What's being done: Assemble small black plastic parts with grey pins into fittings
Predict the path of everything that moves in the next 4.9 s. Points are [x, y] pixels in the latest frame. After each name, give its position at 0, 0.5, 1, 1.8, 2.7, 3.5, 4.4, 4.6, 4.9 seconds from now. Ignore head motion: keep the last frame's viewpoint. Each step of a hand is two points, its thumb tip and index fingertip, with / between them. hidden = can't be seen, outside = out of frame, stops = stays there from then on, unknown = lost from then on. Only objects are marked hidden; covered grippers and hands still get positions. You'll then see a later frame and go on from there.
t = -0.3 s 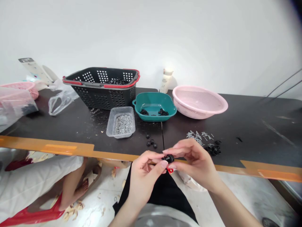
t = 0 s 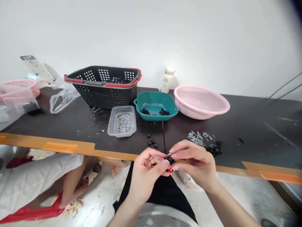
small black plastic part with grey pin: [167, 159] [171, 158] [171, 158] [170, 158] [166, 163] [165, 164] [169, 166] [165, 166] [156, 163]
small black plastic cap: [171, 160] [175, 158] [174, 158] [173, 157] [167, 161] [169, 165] [172, 166] [168, 166] [159, 163]
left hand: [168, 160]/[165, 158] [173, 158]/[168, 160] [172, 158]/[168, 159] [172, 157]/[167, 160] [173, 172]/[160, 154] [170, 166]/[172, 158] [176, 176]/[172, 169] [175, 173]/[168, 166] [162, 166]/[158, 157]
right hand: [170, 167]/[172, 159] [173, 165]/[181, 158] [172, 164]/[182, 160] [171, 163]/[181, 162] [167, 173]/[171, 159] [168, 170]/[171, 165] [174, 169]/[171, 165] [168, 167]/[172, 170] [161, 166]/[162, 166]

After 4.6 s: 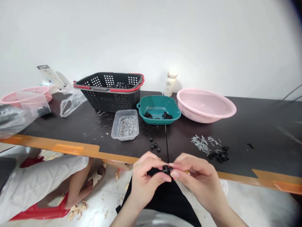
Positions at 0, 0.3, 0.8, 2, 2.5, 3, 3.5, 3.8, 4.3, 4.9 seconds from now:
small black plastic part with grey pin: [166, 170] [157, 167] outside [157, 145] [157, 146] [157, 149] [156, 151] [156, 151] [159, 151] [162, 156]
small black plastic cap: [168, 170] [159, 166] outside [158, 145] [158, 146] [158, 149] [158, 151] [158, 151] [160, 151] [164, 156]
left hand: [175, 177]/[169, 170] [163, 170]/[159, 160] outside [158, 146]/[160, 141] [160, 148]/[160, 141] [160, 151]/[159, 144] [160, 155]/[157, 145] [161, 155]/[158, 146] [164, 156]/[160, 145] [166, 161]/[164, 149]
right hand: [169, 171]/[173, 174] [162, 170]/[163, 170] outside [159, 146]/[158, 146] [160, 147]/[158, 145] [160, 152]/[158, 147] [158, 150]/[156, 155] [159, 154]/[158, 148] [162, 153]/[160, 150] [164, 160]/[161, 162]

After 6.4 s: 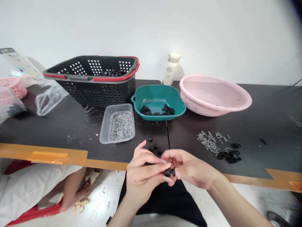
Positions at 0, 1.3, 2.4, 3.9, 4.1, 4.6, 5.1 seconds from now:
small black plastic part with grey pin: [168, 172] [166, 175] [175, 174] hidden hidden hidden hidden
small black plastic part: hidden hidden hidden hidden [173, 102] [168, 124] [160, 151]
grey pin: hidden hidden hidden hidden [218, 130] [208, 131] [166, 150]
left hand: [174, 177]/[173, 166] [171, 180]/[172, 169] [172, 180]/[170, 163] [168, 107]/[164, 105] [175, 109]/[174, 104] [177, 170]/[174, 173] [157, 154]/[160, 148]
right hand: [175, 180]/[164, 168] [169, 181]/[165, 183] [173, 184]/[174, 172] [234, 131]/[226, 129] [219, 130]/[216, 131] [208, 129]/[208, 130] [170, 153]/[168, 153]

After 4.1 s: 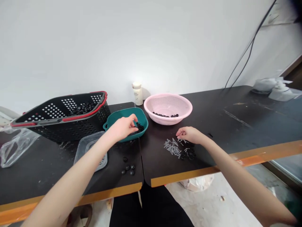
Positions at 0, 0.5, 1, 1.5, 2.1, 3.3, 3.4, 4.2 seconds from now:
small black plastic part: [135, 124] [132, 143] [128, 170] [127, 173] [126, 174] [149, 169] [150, 170] [134, 179]
grey pin: [178, 136] [165, 140] [129, 167] [127, 172] [127, 174] [150, 167] [151, 169] hidden
small black plastic cap: hidden hidden hidden hidden hidden [170, 158] [161, 164] [138, 176]
left hand: [137, 130]/[137, 125] [143, 182]/[144, 185] [125, 173]/[127, 167] [126, 174]/[126, 172] [122, 174]/[124, 167] [148, 169]/[148, 168] [149, 171]/[149, 169] [136, 180]/[134, 179]
right hand: [179, 136]/[177, 137] [163, 139]/[166, 140] [133, 168]/[130, 169] [131, 173]/[135, 173] [136, 175]/[135, 172] [171, 162]/[164, 156] [161, 168]/[155, 154] [139, 182]/[144, 172]

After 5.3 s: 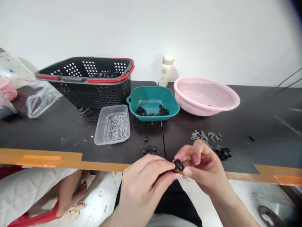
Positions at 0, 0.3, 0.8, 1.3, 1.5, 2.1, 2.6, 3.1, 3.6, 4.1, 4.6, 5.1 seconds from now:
small black plastic part: [176, 169] [173, 167] [172, 165] [168, 165] [167, 166] [165, 170] [158, 167] [159, 169] [164, 172] [166, 176] [170, 173] [169, 182]
small black plastic cap: [179, 165] [177, 162] [176, 161] [173, 161] [170, 163] [166, 169] [161, 167] [161, 169] [165, 172] [167, 176] [172, 173] [170, 182]
left hand: [177, 170]/[178, 171] [172, 168]/[174, 167] [170, 169]/[172, 167] [165, 168]/[168, 166] [164, 170]/[166, 168] [178, 179]/[168, 158] [169, 169]/[165, 161] [164, 171]/[162, 161] [169, 175]/[166, 165] [175, 182]/[168, 169] [177, 175]/[173, 166] [178, 187]/[174, 175]
right hand: [183, 172]/[198, 166] [180, 166]/[192, 162] [179, 166]/[193, 163] [178, 164]/[192, 163] [173, 166]/[189, 165] [172, 176]/[178, 166] [163, 168]/[167, 162] [161, 177]/[161, 171] [166, 176]/[162, 166] [170, 180]/[163, 179] [177, 180]/[169, 181] [173, 186]/[169, 191]

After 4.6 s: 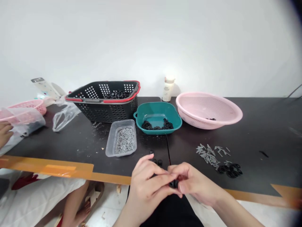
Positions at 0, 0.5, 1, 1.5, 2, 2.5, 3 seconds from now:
small black plastic part: [174, 184] [172, 193] [176, 213] [174, 216] [175, 214] [181, 162] [176, 167]
small black plastic cap: [175, 184] [174, 193] [177, 213] [175, 216] [176, 214] [181, 162] [176, 167]
left hand: [180, 186]/[176, 177] [181, 198]/[177, 186] [185, 223]/[182, 201] outside/[180, 207] [182, 219]/[179, 201] [145, 222]/[146, 206] outside
right hand: [179, 191]/[174, 193] [176, 197]/[173, 204] [183, 226]/[178, 221] [178, 226]/[177, 226] [179, 222]/[168, 212] [183, 168]/[180, 158] [173, 166]/[173, 158]

